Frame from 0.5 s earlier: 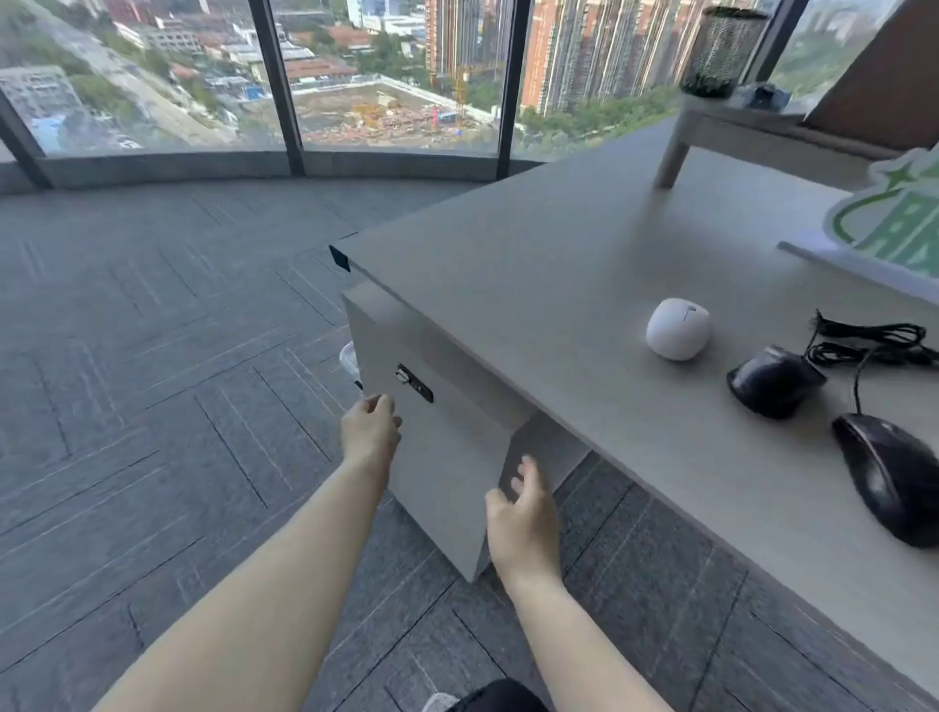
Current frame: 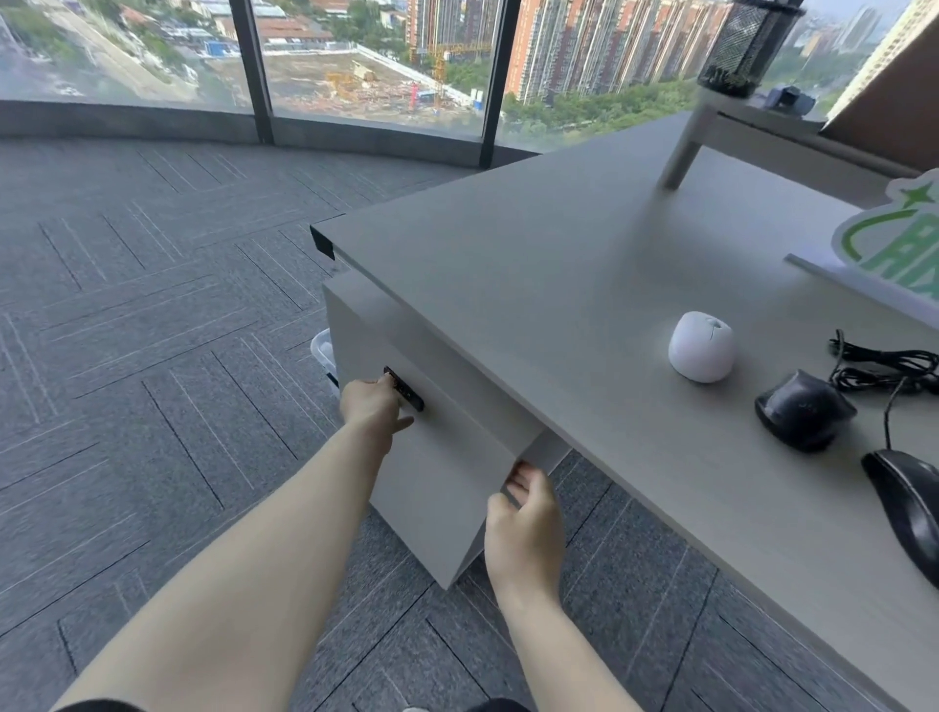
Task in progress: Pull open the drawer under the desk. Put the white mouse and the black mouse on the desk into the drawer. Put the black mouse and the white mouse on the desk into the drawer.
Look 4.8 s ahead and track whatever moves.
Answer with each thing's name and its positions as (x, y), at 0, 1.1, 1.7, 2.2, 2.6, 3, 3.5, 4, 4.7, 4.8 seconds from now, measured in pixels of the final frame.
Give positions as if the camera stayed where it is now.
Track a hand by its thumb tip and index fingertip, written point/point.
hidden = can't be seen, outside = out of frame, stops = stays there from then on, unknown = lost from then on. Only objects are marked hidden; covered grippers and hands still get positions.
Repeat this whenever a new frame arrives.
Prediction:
gray cabinet drawer: (423, 393) (276, 535) (275, 504) stops
rounded white mouse: (701, 346) (701, 346) (701, 346) (703, 340) (484, 257) (176, 416) (250, 504) (248, 525) stops
small black wired mouse: (803, 410) (803, 410) (796, 402) (790, 395) (829, 204) (391, 346) hidden hidden (367, 499) (367, 499)
large black wired mouse: (910, 508) (910, 508) (910, 508) (910, 508) (910, 508) (910, 508) (910, 508) (910, 508) (933, 504) (901, 491)
left hand: (394, 376)/(400, 385) (44, 600)/(70, 593) (664, 352)/(647, 314) (714, 360)/(698, 313) (507, 290)/(467, 219) (206, 430)/(161, 388) (267, 518)/(228, 500) (388, 414)/(373, 379) outside (921, 521)/(902, 466)
right hand: (505, 497)/(509, 466) outside (781, 409)/(813, 347) (773, 406)/(780, 377) (795, 237)/(816, 130) (371, 375)/(367, 295) (348, 503)/(344, 468) (493, 389)/(468, 359) outside outside

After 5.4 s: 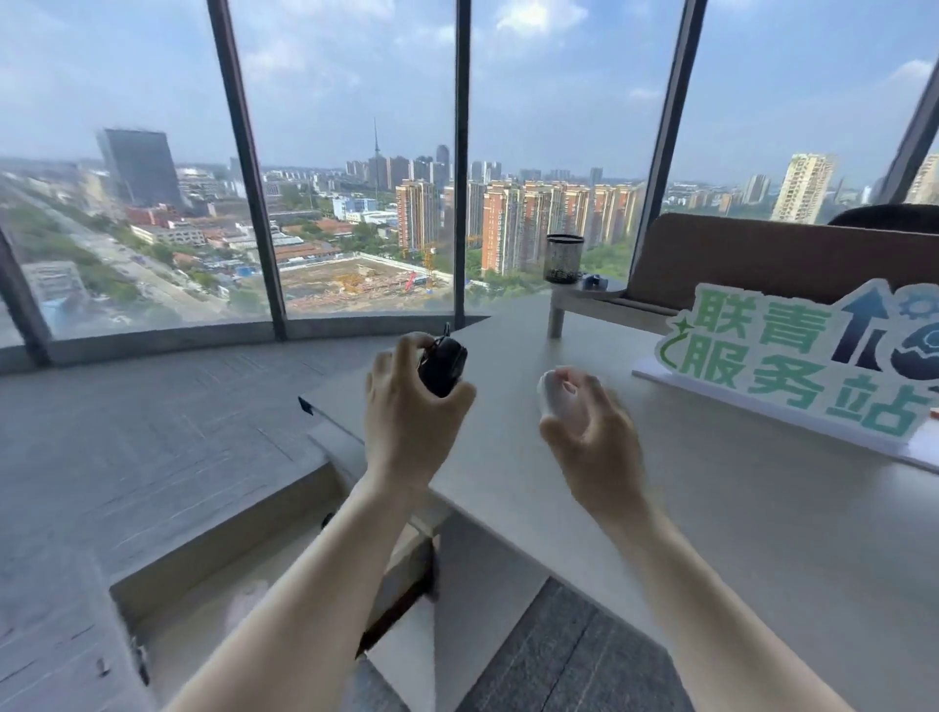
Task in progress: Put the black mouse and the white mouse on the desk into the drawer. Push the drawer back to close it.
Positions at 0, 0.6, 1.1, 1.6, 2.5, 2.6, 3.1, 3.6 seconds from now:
gray cabinet drawer: (257, 595) (257, 595) (257, 595) (257, 595) (324, 561) (335, 550) (369, 520) (378, 502)
large black wired mouse: (439, 367) (182, 563) (234, 577) (287, 591) (287, 591) (287, 591) hidden hidden
flat white mouse: (562, 401) (264, 556) (262, 615) (327, 561) (327, 561) (327, 561) hidden hidden
left hand: (464, 383)/(438, 344) (210, 570)/(193, 539) (239, 650)/(212, 634) (81, 640)/(83, 608) (248, 617)/(257, 580) (275, 596)/(280, 563) (360, 540)/(355, 513) (381, 528)/(375, 503)
right hand: (549, 418)/(550, 373) (261, 570)/(281, 544) (278, 609)/(288, 585) (191, 684)/(222, 687) (284, 668)/(310, 649) (313, 640)/(340, 622) (404, 558)/(447, 536) (423, 543)/(443, 541)

